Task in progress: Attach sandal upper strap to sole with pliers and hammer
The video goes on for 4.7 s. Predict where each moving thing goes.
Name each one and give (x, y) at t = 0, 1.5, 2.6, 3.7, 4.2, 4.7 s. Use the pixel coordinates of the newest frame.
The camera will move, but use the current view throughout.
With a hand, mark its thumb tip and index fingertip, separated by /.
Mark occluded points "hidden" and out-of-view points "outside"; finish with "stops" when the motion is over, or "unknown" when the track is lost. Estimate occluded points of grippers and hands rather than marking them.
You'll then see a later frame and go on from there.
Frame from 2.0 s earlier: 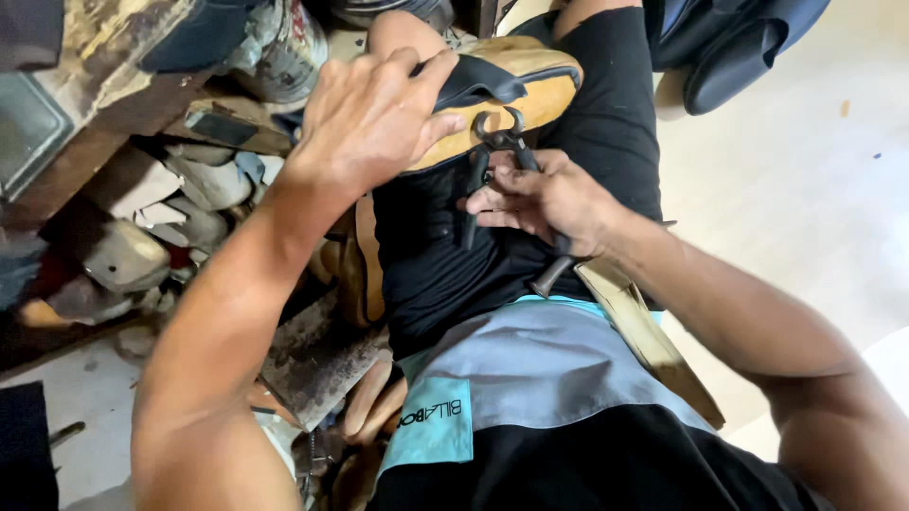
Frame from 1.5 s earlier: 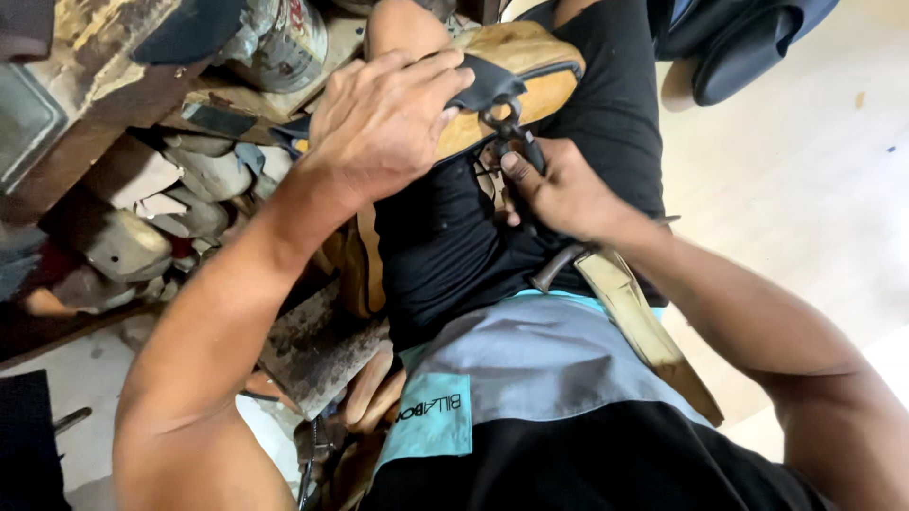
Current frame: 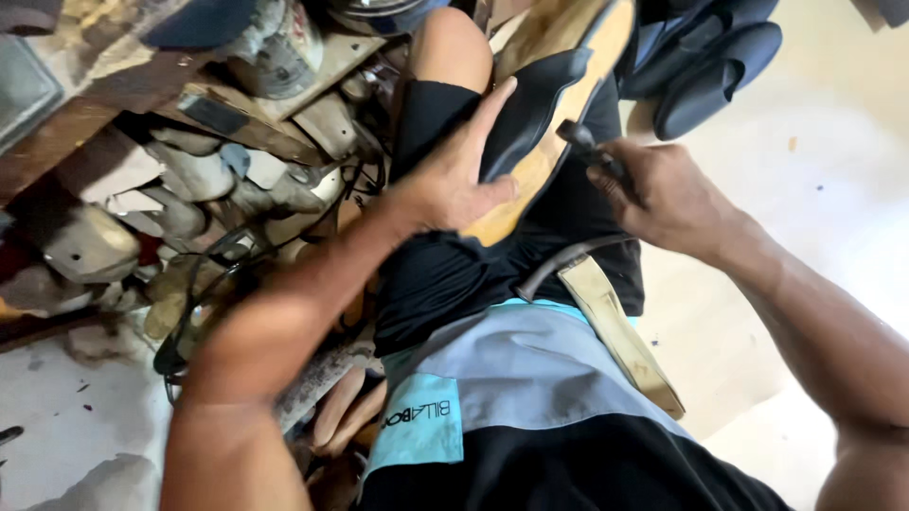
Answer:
black sandal on wooden last: (543, 114) (546, 120) (538, 112) (533, 143) (533, 135) (534, 125)
dark metal pincer pliers: (599, 156) (570, 167) (566, 166) (560, 205) (561, 204) (566, 176)
left hand: (509, 190)/(514, 94) (520, 166)/(506, 101) (519, 145)/(498, 93) (520, 199)/(499, 132) (526, 181)/(502, 117) (524, 179)/(507, 117)
right hand: (599, 178)/(610, 185) (617, 142)/(605, 133) (594, 167)/(587, 157) (604, 208)/(594, 209) (601, 201)/(584, 183) (607, 171)/(593, 153)

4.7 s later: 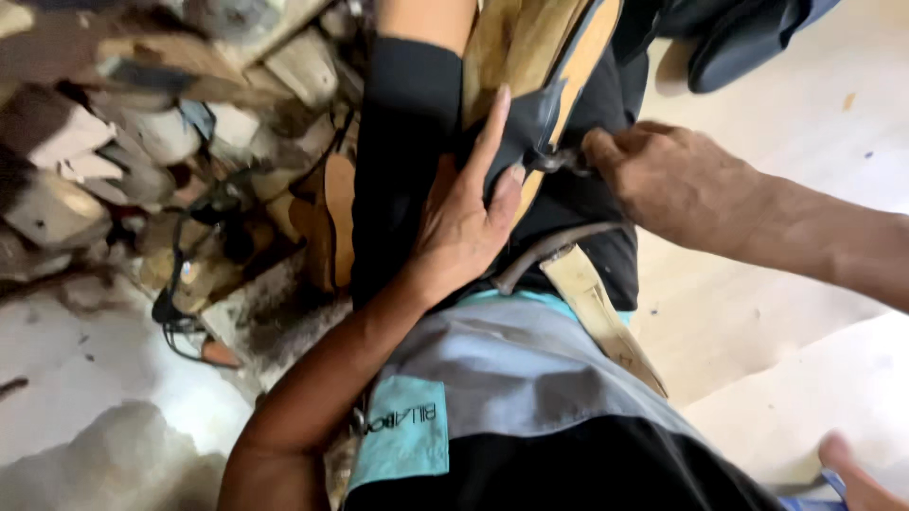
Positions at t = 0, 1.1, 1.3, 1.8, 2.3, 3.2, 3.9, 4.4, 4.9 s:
black sandal on wooden last: (530, 102) (545, 104) (550, 105) (547, 93) (543, 91) (550, 103) (527, 98) (527, 109) (536, 131)
dark metal pincer pliers: (568, 159) (590, 156) (583, 162) (580, 147) (576, 136) (596, 96) hidden hidden hidden
wooden-handled cobbler hammer: (587, 295) (587, 295) (587, 295) (587, 295) (587, 295) (587, 295) (587, 295) (584, 287) (644, 140)
left hand: (515, 168)/(498, 91) (537, 153)/(519, 73) (552, 171)/(530, 77) (537, 136)/(525, 56) (535, 127)/(513, 47) (552, 89)/(528, 11) (546, 67)/(501, 32) (531, 123)/(493, 32) (545, 153)/(487, 45)
right hand: (616, 157)/(602, 134) (598, 179)/(586, 119) (595, 191)/(604, 179) (631, 121)/(613, 95) (635, 143)/(612, 126) (640, 110)/(630, 122) unknown

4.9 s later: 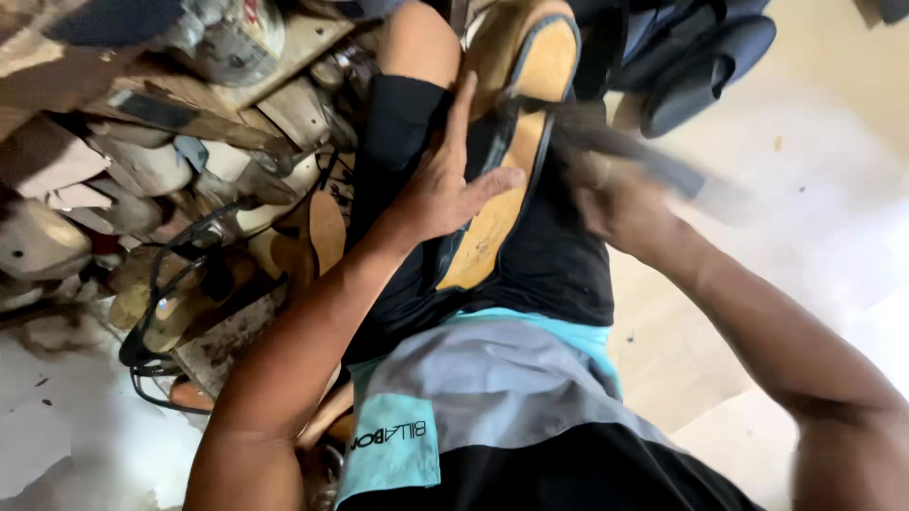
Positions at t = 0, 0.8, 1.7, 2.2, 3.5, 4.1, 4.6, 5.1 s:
black sandal on wooden last: (508, 145) (495, 128) (504, 134) (510, 135) (495, 120) (495, 119) (505, 119) (549, 132)
wooden-handled cobbler hammer: (604, 153) (571, 168) (599, 241) (572, 213) (555, 191) (564, 170) (580, 95) (582, 337)
left hand: (517, 164)/(462, 70) (431, 94)/(465, 54) (404, 93)/(467, 51) (422, 88)/(458, 45) (414, 78)/(446, 52) (421, 65)/(444, 41) (438, 60)/(446, 35) (527, 178)/(511, 28)
right hand: (615, 181)/(607, 146) (580, 208)/(589, 177) (574, 233)/(564, 169) (580, 233)/(578, 196) (569, 210)/(577, 209) (581, 182)/(586, 171) (570, 125)/(579, 124) (632, 261)/(637, 249)

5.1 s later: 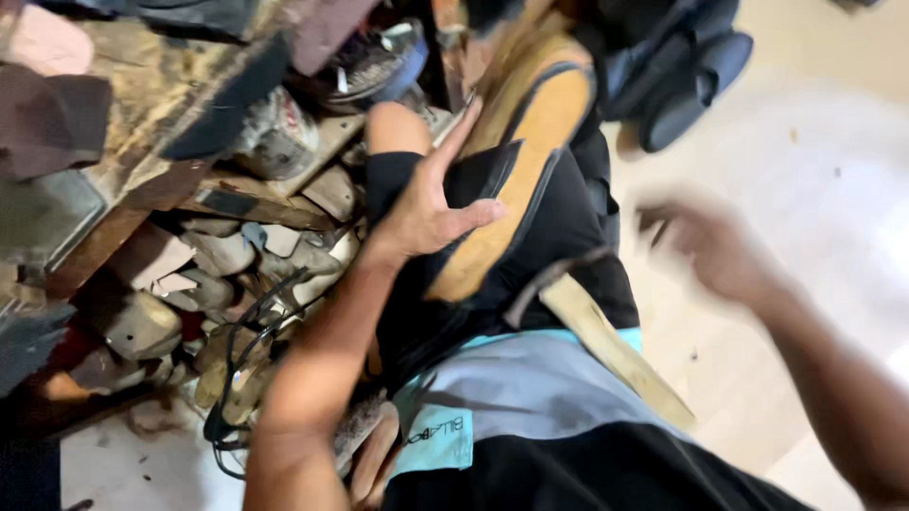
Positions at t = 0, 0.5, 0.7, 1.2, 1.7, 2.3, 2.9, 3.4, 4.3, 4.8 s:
black sandal on wooden last: (514, 163) (479, 124) (444, 159) (429, 165) (390, 179) (390, 140) (422, 155) (431, 154) (484, 152) (485, 152)
left hand: (504, 201)/(469, 97) (286, 127)/(210, 69) (363, 139)/(329, 108) (345, 169)/(317, 126) (315, 175)/(425, 134) (260, 104)/(330, 67) (414, 159)/(405, 121) (422, 92)/(420, 71) (493, 81)/(497, 61) (452, 81)/(461, 40)
right hand: (625, 259)/(632, 251) (599, 209)/(555, 163) (555, 223)/(511, 190) (527, 252)/(493, 210) (478, 310)/(468, 228) (473, 205)/(450, 118) unknown

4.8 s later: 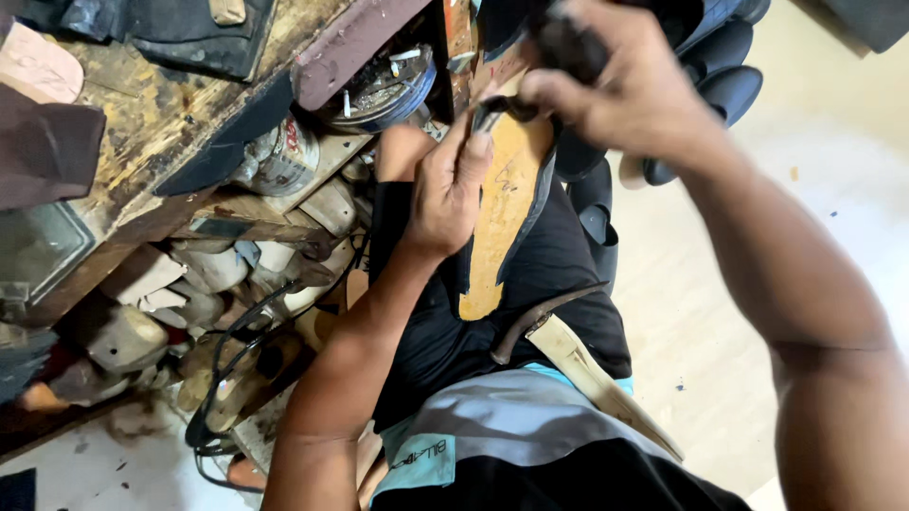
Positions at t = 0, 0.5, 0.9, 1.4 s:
black sandal on wooden last: (503, 206) (498, 204) (541, 167) (560, 191)
dark metal pincer pliers: (557, 54) (608, 77) (596, 215) (624, 247)
left hand: (475, 134)/(486, 89) (505, 209)/(486, 128) (534, 196)/(553, 95) (545, 223)/(566, 150)
right hand: (527, 83)/(549, 66) (558, 113)/(582, 70) (599, 222)/(562, 223) (605, 252)/(590, 295)

